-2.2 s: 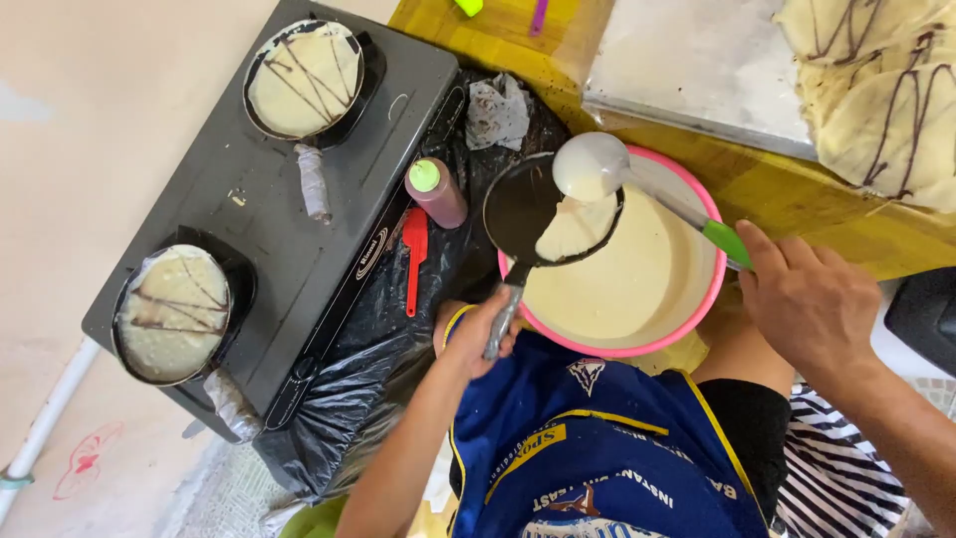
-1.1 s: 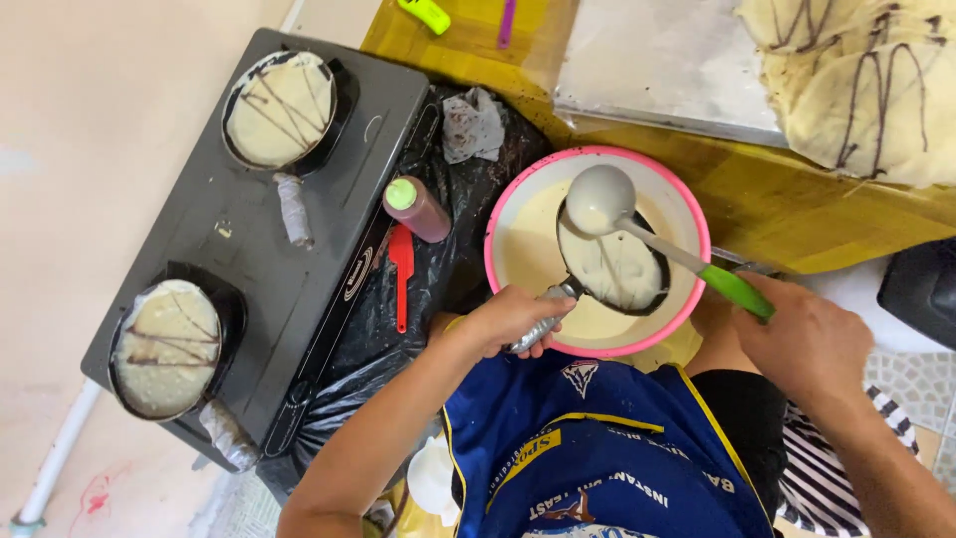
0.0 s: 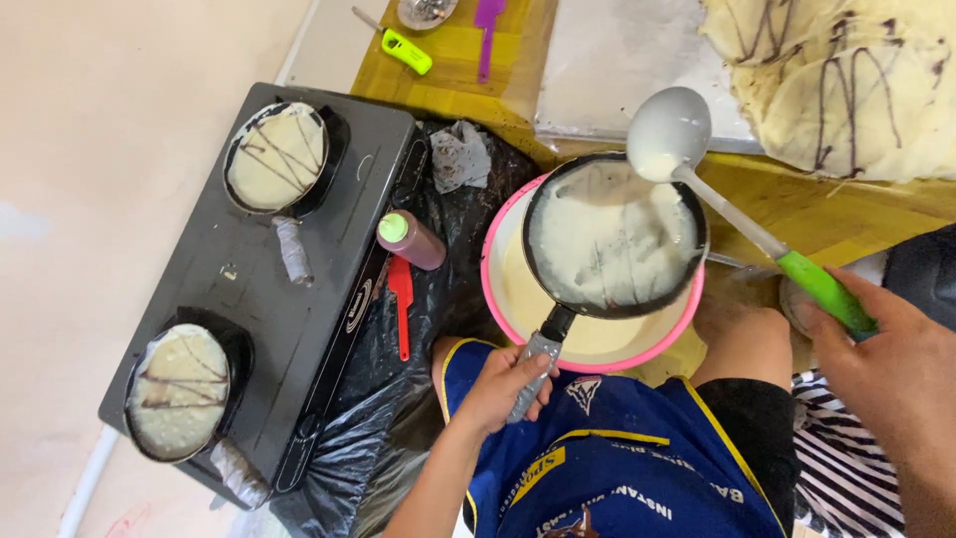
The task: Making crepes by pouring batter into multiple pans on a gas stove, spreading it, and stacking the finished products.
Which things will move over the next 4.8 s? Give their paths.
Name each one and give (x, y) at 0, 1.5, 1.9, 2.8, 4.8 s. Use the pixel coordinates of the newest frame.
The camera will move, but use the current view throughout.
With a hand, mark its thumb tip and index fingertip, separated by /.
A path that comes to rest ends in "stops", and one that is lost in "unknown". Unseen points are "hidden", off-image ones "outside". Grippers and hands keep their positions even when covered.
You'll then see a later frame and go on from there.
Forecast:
black frying pan with wrapped handle: (614, 236) (625, 241) (548, 250) (551, 259) (290, 168)
black frying pan with wrapped handle: (276, 157) (276, 157) (276, 157) (276, 157) outside
ladle with green handle: (739, 221) (646, 221) (682, 277) hidden (680, 350)
thin crepe with chocolate zigzag: (276, 155) (276, 155) (276, 155) (276, 155) (793, 34)
left hand: (547, 356)/(553, 373) (560, 363)/(569, 381) (510, 356)/(485, 365) (522, 356)/(508, 365) (392, 354)/(361, 351)
right hand: (816, 310)/(834, 273) (725, 291)/(723, 259) (720, 318)/(740, 312) (610, 344)/(608, 321) (890, 103)/(923, 29)

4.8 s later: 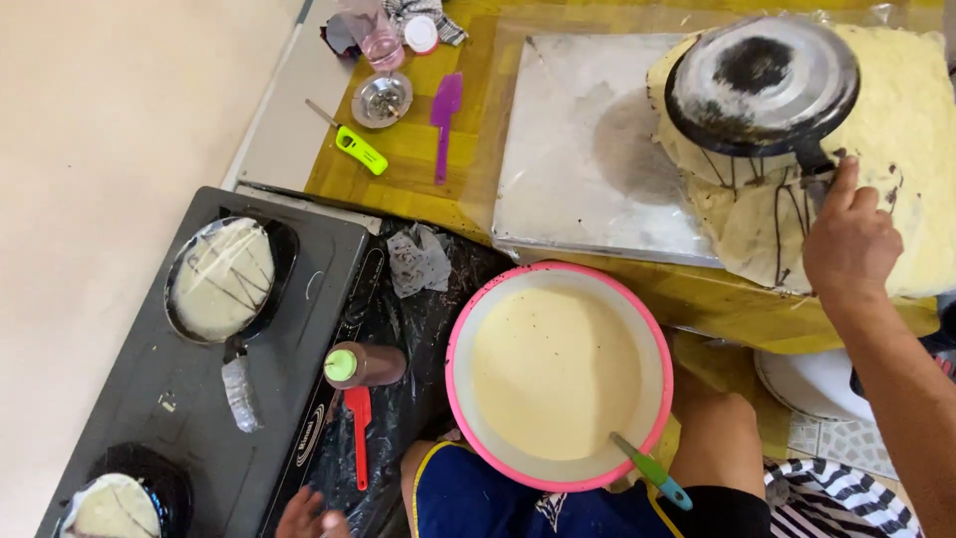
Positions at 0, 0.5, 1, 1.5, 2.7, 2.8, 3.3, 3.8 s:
black frying pan with wrapped handle: (762, 87) (459, 243) (215, 453) (383, 444) (523, 426) (468, 411) outside (480, 422)
ladle with green handle: (639, 460) (639, 460) (639, 460) (639, 460) (639, 460) (639, 460) (632, 451) (624, 443)
chocolate squeeze bottle with green cap: (364, 365) (364, 365) (364, 365) (432, 393) (616, 434) (583, 453) (374, 351) (364, 353)
thin crepe with chocolate zigzag: (732, 161) (736, 129) stops
left hand: (337, 500)/(304, 493) (535, 465)/(498, 391) outside outside outside outside outside outside
right hand: (833, 224)/(857, 159) (592, 360)/(560, 400) (413, 389)/(441, 309) (406, 429)/(413, 345) (574, 466)/(590, 388) (539, 490)/(548, 400) (359, 395)/(379, 333) (668, 448)/(680, 451)

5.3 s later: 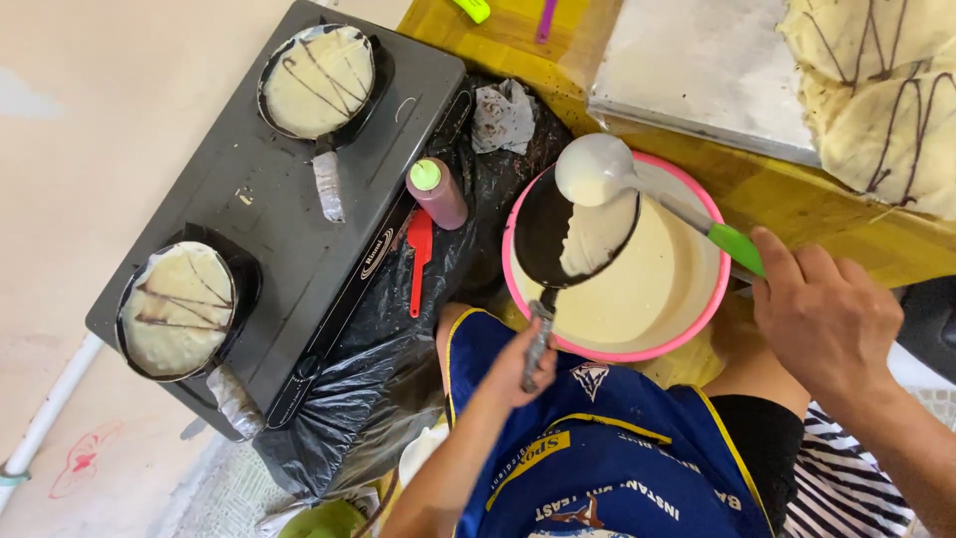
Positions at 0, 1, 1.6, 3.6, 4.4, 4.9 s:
black frying pan with wrapped handle: (577, 224) (649, 254) (652, 235) (235, 180) (254, 194) (265, 202)
ladle with green handle: (669, 206) (699, 246) (782, 239) (668, 304) stops
translucent plastic measuring jug: (421, 456) (421, 456) (421, 456) (421, 456) (426, 473) (459, 464)
left hand: (539, 320)/(554, 344) (598, 314)/(579, 339) (586, 336)/(574, 358) (283, 233)/(315, 245) (432, 502)/(416, 526) (462, 476)/(459, 489)
right hand: (776, 265)/(760, 234) (773, 309)/(779, 276) (842, 319)/(860, 293) unknown

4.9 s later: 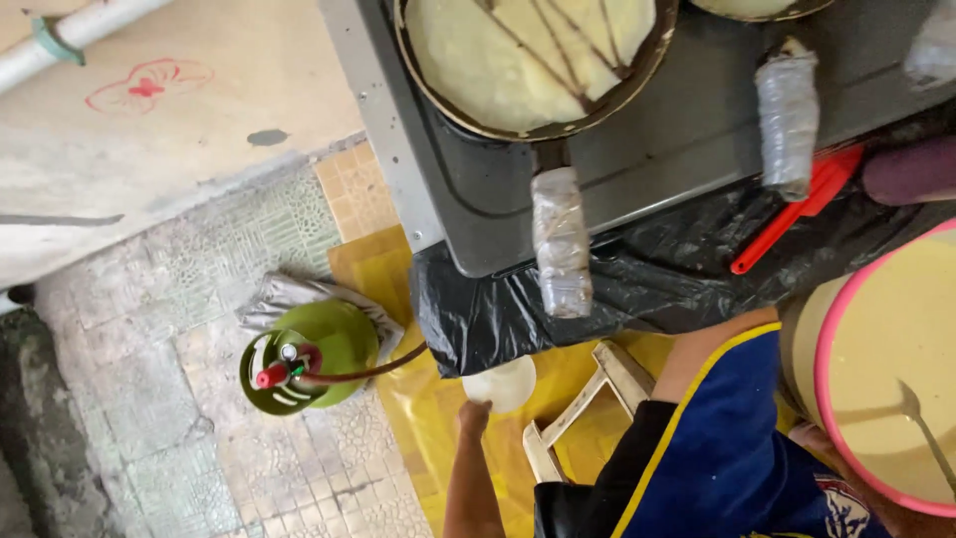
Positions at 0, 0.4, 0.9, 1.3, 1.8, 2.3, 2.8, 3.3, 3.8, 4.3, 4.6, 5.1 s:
ladle with green handle: (929, 438) (929, 438) outside (937, 329) (855, 422) (917, 442) (945, 351) outside (867, 454) outside (927, 331) (859, 437)
translucent plastic measuring jug: (499, 383) (478, 415) outside outside outside outside outside outside outside outside outside outside
left hand: (494, 395)/(479, 399) (472, 466)/(467, 458) outside outside outside outside outside outside outside outside outside outside

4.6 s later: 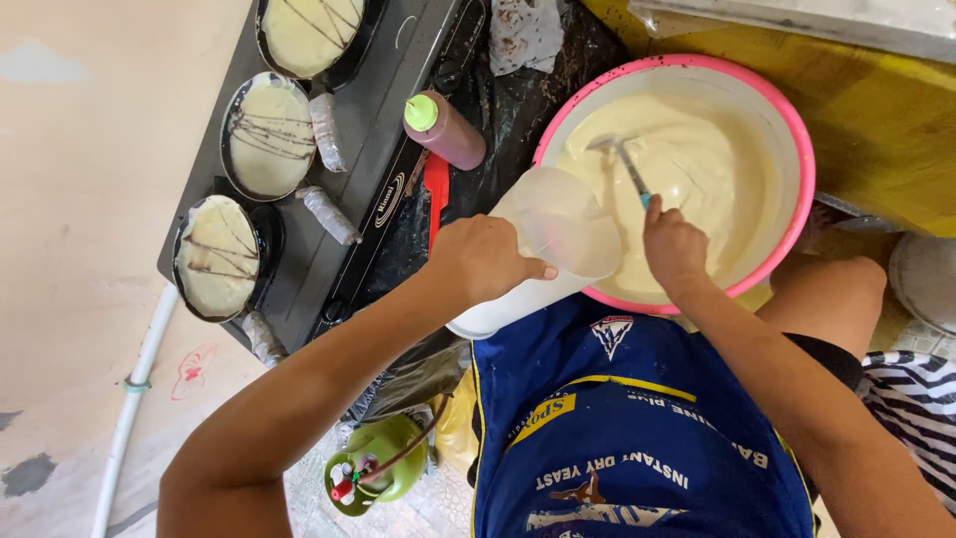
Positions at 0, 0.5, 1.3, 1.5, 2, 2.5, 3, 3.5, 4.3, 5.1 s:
ladle with green handle: (633, 173) (644, 273) (643, 192) (669, 172) (747, 218) (685, 288) (724, 190) (629, 186) (726, 263) (750, 179)
translucent plastic measuring jug: (538, 248) (543, 246) (461, 289) (417, 360) (380, 449) (455, 426) (467, 413) (464, 416) (466, 429) (466, 429)
left hand: (552, 262)/(506, 268) (570, 263)/(523, 254) (428, 375)/(424, 357) (394, 457)/(380, 433) (363, 500)/(374, 505) (458, 463)/(462, 460) (481, 432)/(490, 432) (500, 431)/(483, 432) (513, 460)/(477, 440) (273, 334)/(296, 340)
right hand: (664, 224)/(657, 198) (697, 320)/(677, 295) (691, 235)/(676, 207) (708, 215)/(694, 186) (789, 279)/(787, 265) (718, 336)/(721, 315) (747, 247)/(760, 213) (644, 235)/(658, 207) (783, 315)/(760, 283) (788, 245)/(789, 233)

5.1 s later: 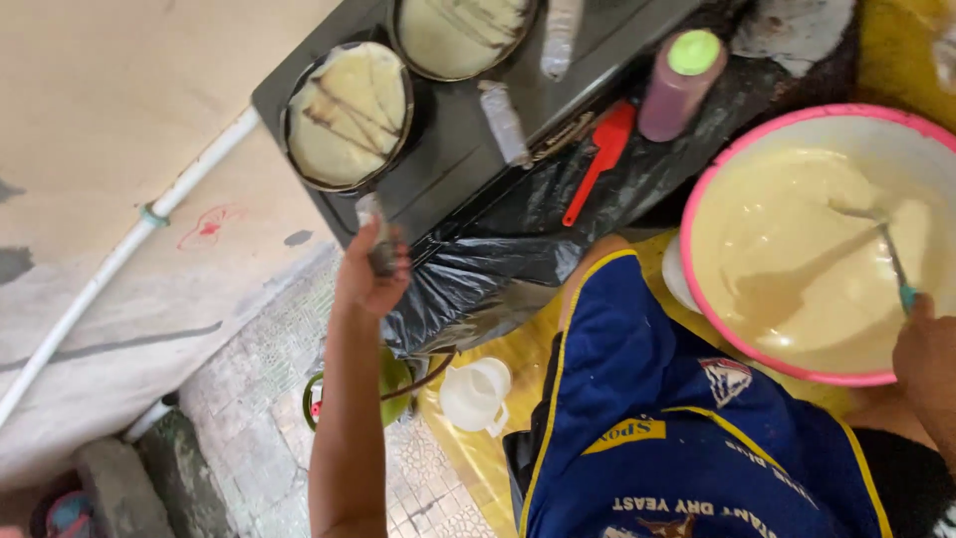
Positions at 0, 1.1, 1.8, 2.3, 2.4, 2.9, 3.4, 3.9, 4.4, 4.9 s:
black frying pan with wrapped handle: (463, 27) (463, 27) (463, 27) (374, 38) (343, 89) (361, 84) (379, 79) (379, 79) (379, 79) hidden
black frying pan with wrapped handle: (348, 117) (260, 184) (200, 265) (209, 265) (209, 265) (380, 168) outside outside outside outside
ladle with green handle: (895, 262) (892, 359) (912, 375) stops
thin crepe with chocolate zigzag: (348, 117) (263, 182) (200, 263) (209, 264) (209, 263) (381, 167) outside outside outside outside
left hand: (377, 218)/(397, 235) (295, 381)/(330, 382) (289, 441)/(321, 430) (304, 414)/(336, 415) (307, 415)/(338, 413) (439, 374)/(458, 376) outside/(891, 347) (772, 277)/(747, 319) outside outside
right hand: (907, 340)/(912, 329) (891, 355)/(949, 421) (501, 138)/(539, 132) (447, 146)/(475, 159) (427, 191)/(447, 190) (487, 316)/(475, 297) outside outside outside outside

